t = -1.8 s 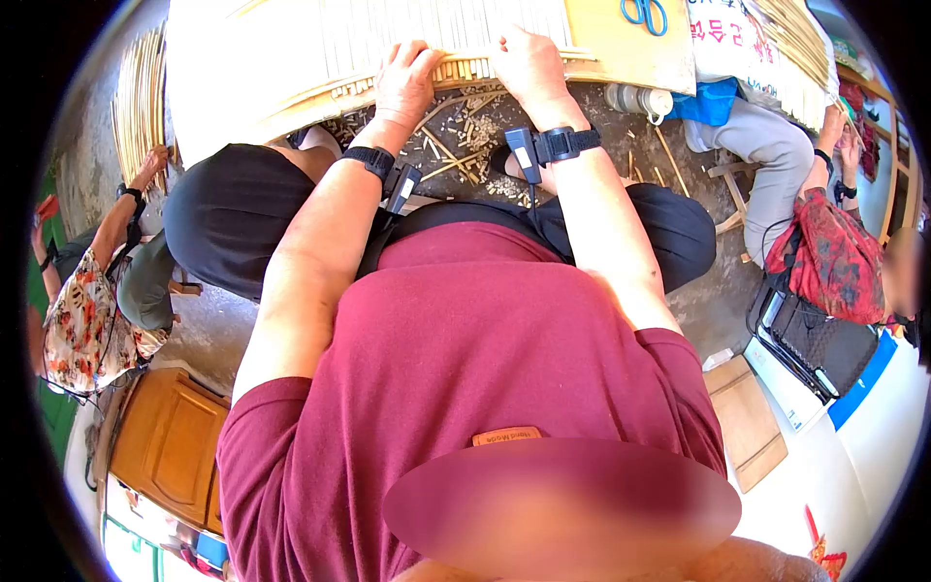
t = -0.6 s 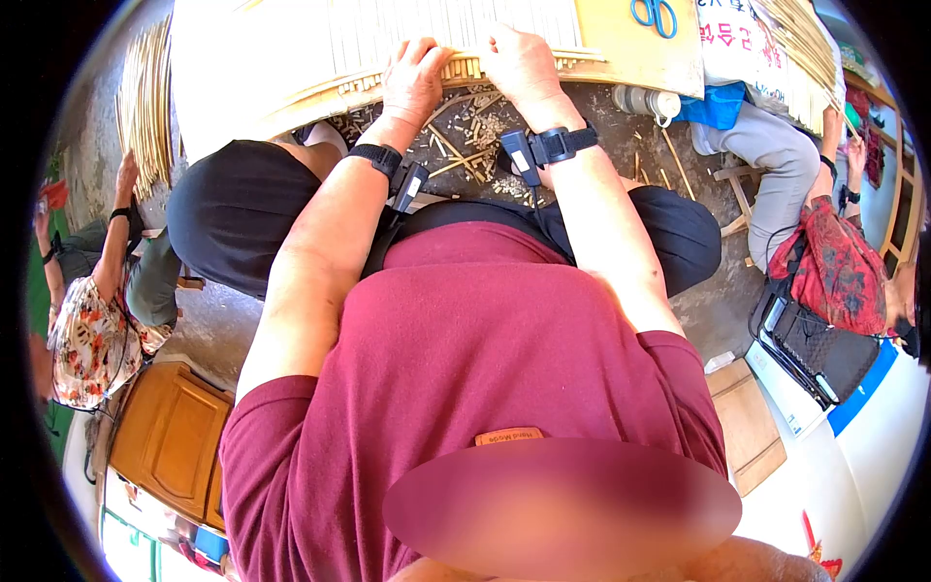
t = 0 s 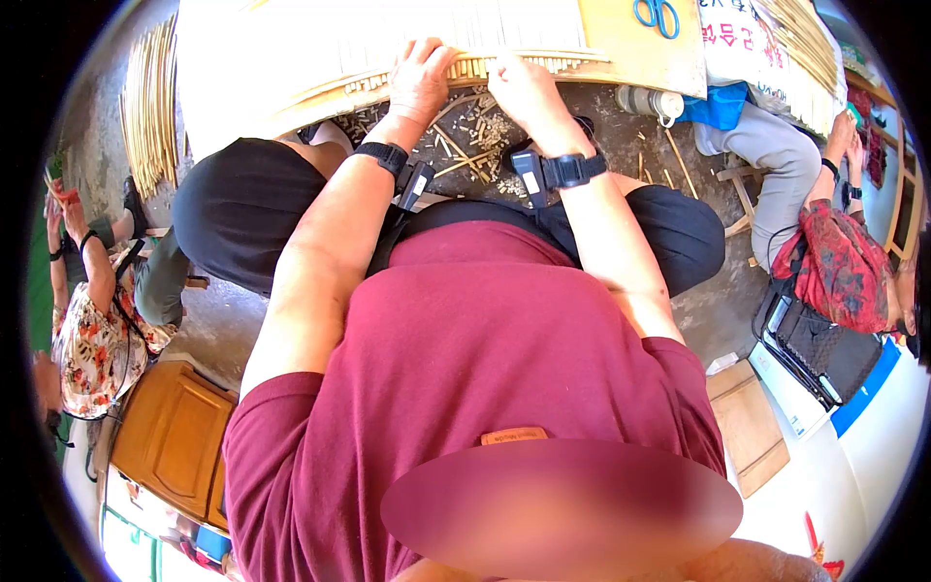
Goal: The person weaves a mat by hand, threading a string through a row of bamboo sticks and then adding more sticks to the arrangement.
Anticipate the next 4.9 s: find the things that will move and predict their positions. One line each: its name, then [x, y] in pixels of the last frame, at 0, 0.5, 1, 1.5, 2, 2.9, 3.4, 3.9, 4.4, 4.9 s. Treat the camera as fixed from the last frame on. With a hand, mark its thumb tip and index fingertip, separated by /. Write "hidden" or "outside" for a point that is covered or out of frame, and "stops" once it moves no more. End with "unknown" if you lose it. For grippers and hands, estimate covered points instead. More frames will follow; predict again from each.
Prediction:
needle with white string: [498, 64] [479, 74] [479, 79] [477, 78] stops
right hand: [494, 71]/[493, 65] [480, 86]/[479, 69] [478, 88]/[474, 68] [475, 86]/[475, 66] [476, 83]/[476, 65] [474, 78]/[474, 59] stops

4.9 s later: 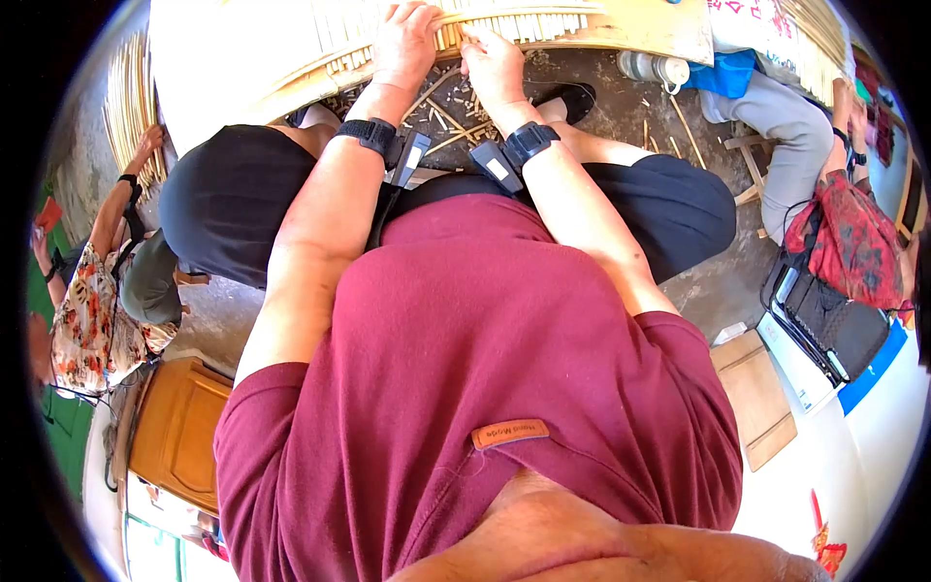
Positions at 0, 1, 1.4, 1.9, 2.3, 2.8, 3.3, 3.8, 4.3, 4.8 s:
pair of long bamboo sticks: [438, 19] [586, 24] [616, 23] [600, 6] [567, 25] [579, 69] [583, 90] [569, 54] [582, 79] [616, 95]
needle with white string: [465, 38] [602, 91] [611, 91] [616, 79] [621, 93] [631, 123] [612, 127] [625, 135] [619, 114] [637, 146]
left hand: [435, 17]/[436, 12] [542, 32]/[553, 19] [549, 31]/[548, 12] [530, 14]/[545, 12] [520, 24]/[522, 44] [566, 62]/[570, 71] [563, 102]/[560, 95] [535, 58]/[549, 54] [525, 62]/[547, 74] [589, 94]/[588, 83]
right hand: [463, 41]/[459, 26] [607, 97]/[591, 78] [620, 92]/[602, 79] [627, 80]/[611, 64] [626, 94]/[617, 84] [650, 124]/[643, 119] [615, 129]/[606, 118] [638, 135]/[630, 131] [630, 116]/[623, 106] [650, 128]/[641, 124]

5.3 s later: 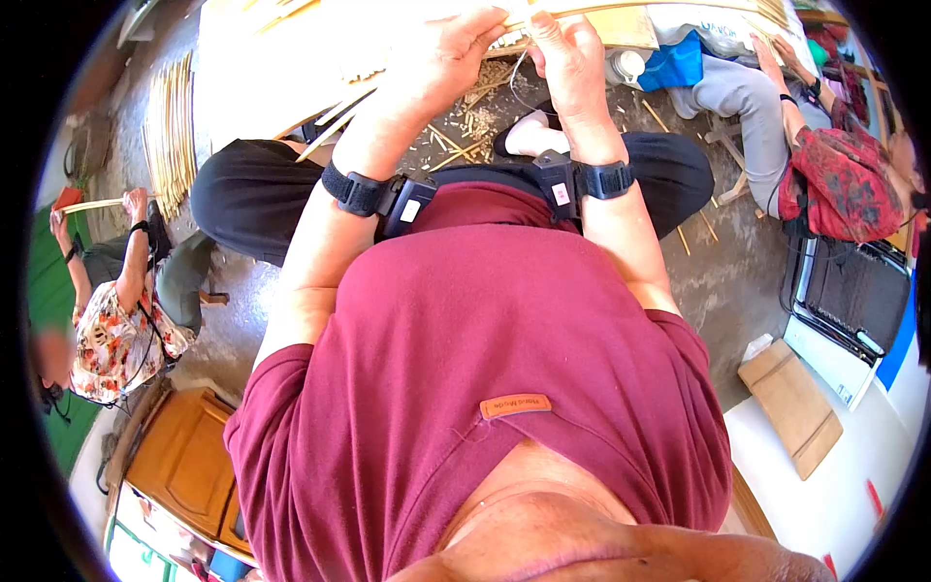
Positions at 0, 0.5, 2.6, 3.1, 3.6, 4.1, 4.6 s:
pair of long bamboo sticks: [509, 22] [517, 25] hidden [375, 33] [442, 8] [449, 29] [425, 31]
needle with white string: [527, 47] [522, 57] hidden [633, 150] [576, 120] [510, 52] [469, 55]

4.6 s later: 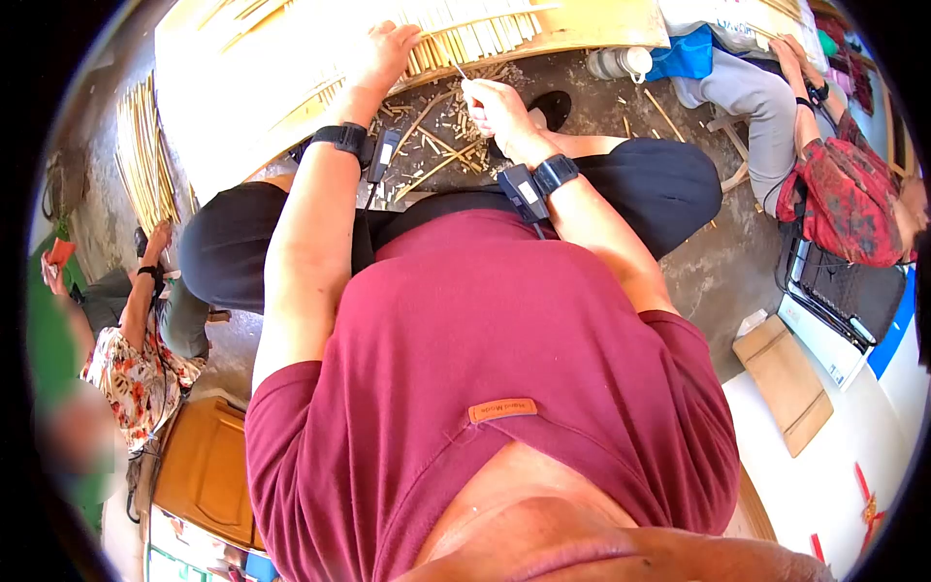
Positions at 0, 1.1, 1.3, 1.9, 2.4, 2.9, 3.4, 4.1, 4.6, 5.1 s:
pair of long bamboo sticks: [407, 36] [414, 51] [419, 50] [418, 55] [418, 52] [418, 51] [404, 51] stops
needle with white string: [463, 74] [464, 67] [490, 48] [530, 23] [514, 45] [425, 63] [418, 53] [450, 57] [468, 61] [620, 94]
left hand: [420, 35]/[418, 26] [401, 52]/[424, 34] [404, 54]/[425, 40] [406, 61]/[426, 44] [406, 55]/[426, 43] [409, 55]/[426, 41] [406, 55]/[421, 41] [410, 63]/[406, 41] [415, 71]/[405, 37] [413, 48]/[395, 18]
right hand: [464, 79]/[471, 99] [469, 69]/[472, 94] [495, 52]/[498, 34] [531, 68]/[536, 21] [511, 46]/[513, 33] [423, 58]/[430, 71] [413, 52]/[425, 59] [463, 72]/[444, 27] [480, 61]/[469, 36] [685, 29]/[668, 19]

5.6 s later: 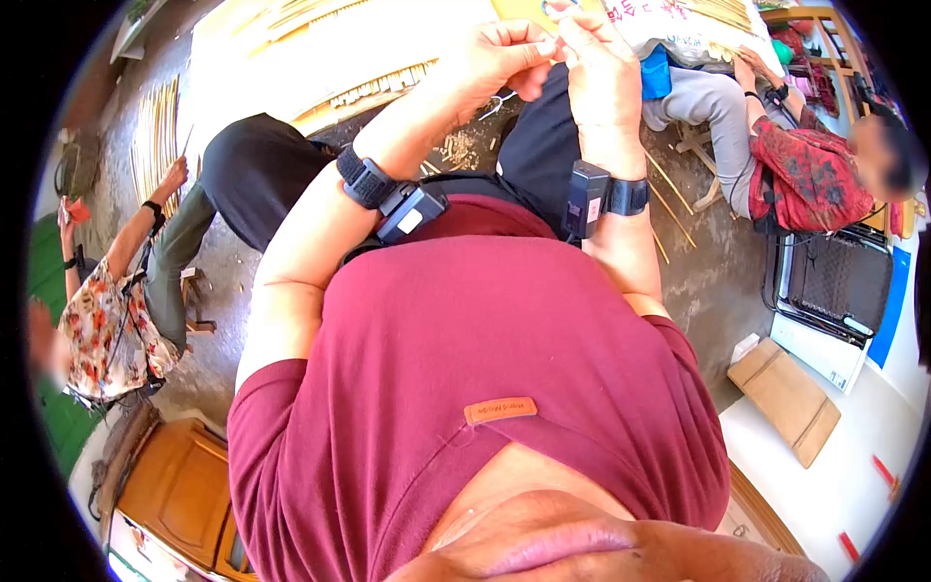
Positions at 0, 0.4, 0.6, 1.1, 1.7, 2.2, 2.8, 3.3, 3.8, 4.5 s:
needle with white string: [557, 44] [609, 45] [611, 45] [679, 133] [635, 191] [548, 128] [440, 106] [459, 100] [429, 114] [445, 107]
few thin bamboo sticks: hidden hidden hidden hidden hidden hidden outside [399, 41] [407, 47] [410, 52]
left hand: [547, 46]/[562, 49] [427, 31]/[430, 25] [388, 59]/[391, 50] [396, 63]/[401, 59] [393, 69]/[404, 60] [378, 35]/[379, 27] [373, 3]/outside [392, 42]/[400, 35] [401, 43]/[399, 43] [409, 51]/[404, 47]
right hand: [566, 27]/[559, 26] [653, 39]/[636, 29] [645, 33]/[633, 28] [913, 330]/[898, 318] [726, 314]/[718, 320] [558, 53]/[556, 60] [436, 57]/[438, 57] [450, 62]/[450, 61] [459, 70]/[456, 71] [468, 68]/[466, 69]

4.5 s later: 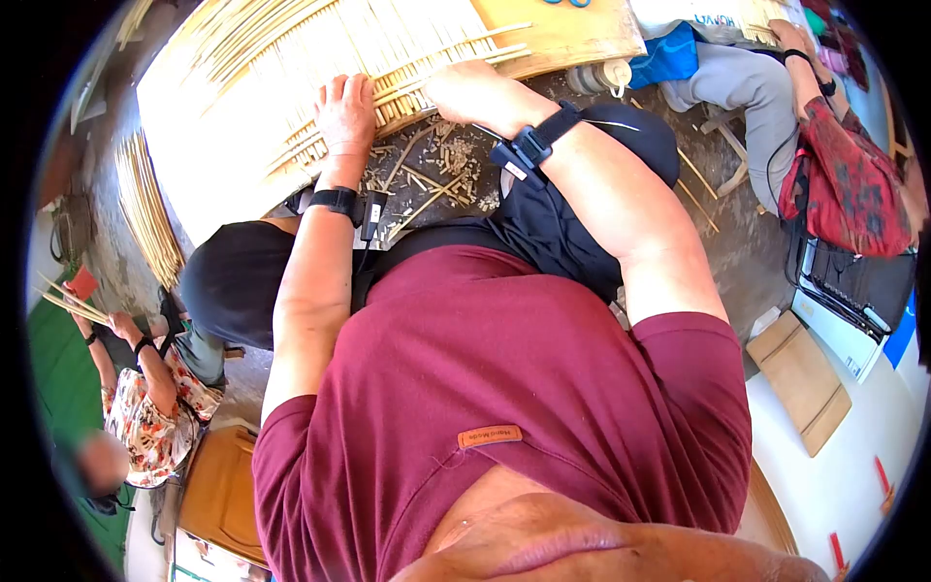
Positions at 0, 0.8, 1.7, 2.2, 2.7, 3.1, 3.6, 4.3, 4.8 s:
needle with white string: [433, 116] [408, 147] stops
few thin bamboo sticks: [374, 81] [367, 83] [369, 91] [363, 101] [350, 103] [350, 105] [359, 99] [369, 94] [370, 91]
left hand: [372, 81]/[364, 76] [367, 81]/[368, 79] [371, 85]/[368, 85] [366, 93]/[367, 90] [349, 96]/[348, 98] [351, 96]/[350, 97] [357, 94]/[360, 93] [373, 85]/[368, 77] [374, 86]/[371, 83]
right hand: [445, 101]/[443, 98] [411, 84]/[415, 70] [427, 86]/[430, 77] [426, 88]/[428, 77] [418, 89]/[421, 74] [419, 88]/[422, 74] stops

